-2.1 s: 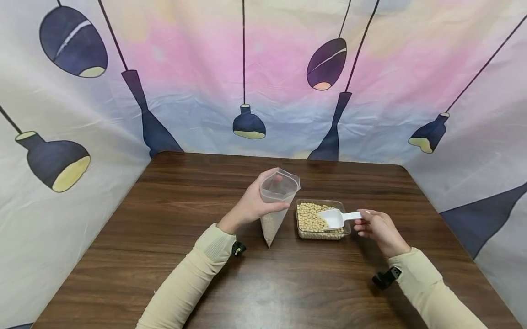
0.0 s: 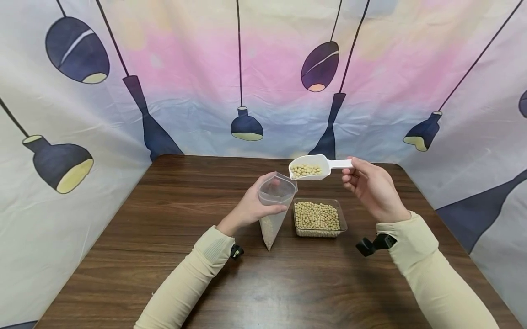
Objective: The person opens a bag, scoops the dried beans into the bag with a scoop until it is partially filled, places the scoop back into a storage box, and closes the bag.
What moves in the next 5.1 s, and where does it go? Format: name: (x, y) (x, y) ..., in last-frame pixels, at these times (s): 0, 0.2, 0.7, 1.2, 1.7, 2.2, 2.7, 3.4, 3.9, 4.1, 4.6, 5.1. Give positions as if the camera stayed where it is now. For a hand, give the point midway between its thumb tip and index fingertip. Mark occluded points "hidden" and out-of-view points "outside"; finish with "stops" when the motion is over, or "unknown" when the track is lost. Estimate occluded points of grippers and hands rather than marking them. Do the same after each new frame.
white plastic scoop: (315, 167) (311, 167) (312, 164) (314, 162) (314, 160) (315, 161) (339, 194) (334, 208) (332, 213) (331, 215) (331, 215) (335, 211)
right hand: (342, 159) (339, 158) (342, 153) (344, 151) (344, 147) (346, 147) (353, 177) (348, 191) (348, 200) (347, 205) (346, 209) (354, 206)

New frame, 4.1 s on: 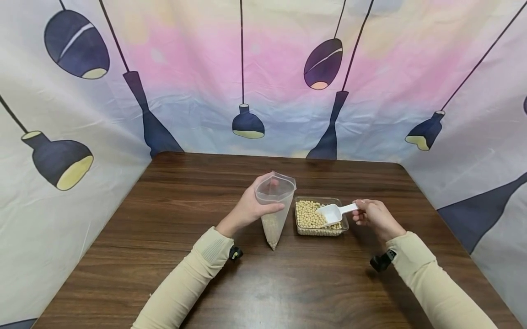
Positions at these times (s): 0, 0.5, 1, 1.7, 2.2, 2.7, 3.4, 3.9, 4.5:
white plastic scoop: (333, 214) (333, 214) (336, 210) (334, 176) (315, 162) (312, 159) (314, 156) stops
right hand: (349, 204) (348, 208) (355, 205) (359, 172) (343, 155) (342, 149) (346, 146) (348, 144) (350, 142)

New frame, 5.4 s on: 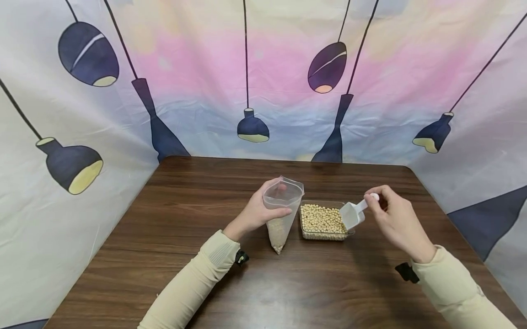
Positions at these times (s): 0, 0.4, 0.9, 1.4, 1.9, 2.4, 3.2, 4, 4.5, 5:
white plastic scoop: (353, 214) (346, 219) (342, 220) (337, 221) (340, 218) (347, 200) (332, 164) (321, 160) (321, 157) (323, 155)
right hand: (361, 196) (358, 205) (361, 210) (355, 216) (360, 215) (371, 199) (363, 162) (355, 153) (356, 150) (358, 148)

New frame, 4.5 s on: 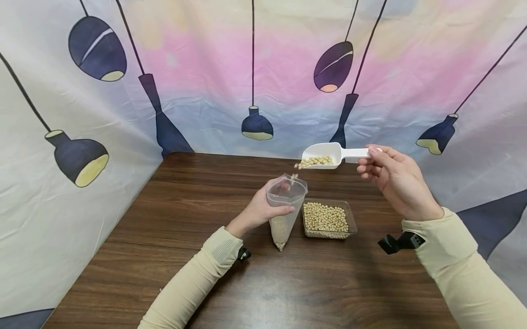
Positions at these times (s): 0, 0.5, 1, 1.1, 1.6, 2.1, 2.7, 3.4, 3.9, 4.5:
white plastic scoop: (327, 155) (329, 153) (330, 151) (331, 151) (350, 189) (346, 205) (341, 210) (337, 214) (340, 208) (349, 175)
right hand: (361, 149) (364, 147) (367, 145) (366, 145) (368, 170) (353, 188) (357, 197) (352, 205) (359, 204) (375, 174)

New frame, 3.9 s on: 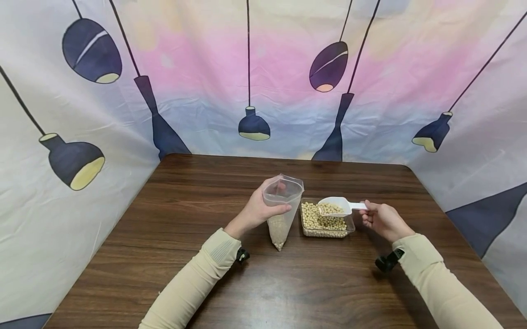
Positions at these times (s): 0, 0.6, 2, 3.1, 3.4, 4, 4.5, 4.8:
white plastic scoop: (338, 207) (346, 173) (319, 160) (323, 154) (323, 157) (348, 199) (343, 213) (341, 214)
right hand: (357, 202) (372, 172) (353, 156) (358, 148) (358, 148) (354, 180) (352, 192) (357, 195)

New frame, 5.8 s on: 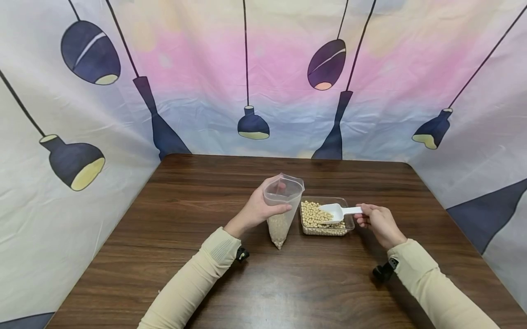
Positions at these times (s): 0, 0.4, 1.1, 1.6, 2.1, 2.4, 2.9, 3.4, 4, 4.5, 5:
white plastic scoop: (335, 212) (339, 206) (343, 174) (323, 158) (315, 159) (314, 158) (317, 156) (319, 154) (344, 204) (341, 211) (338, 213)
right hand: (354, 205) (360, 204) (368, 171) (352, 151) (345, 149) (344, 148) (347, 145) (350, 143) (354, 184) (353, 196) (356, 202)

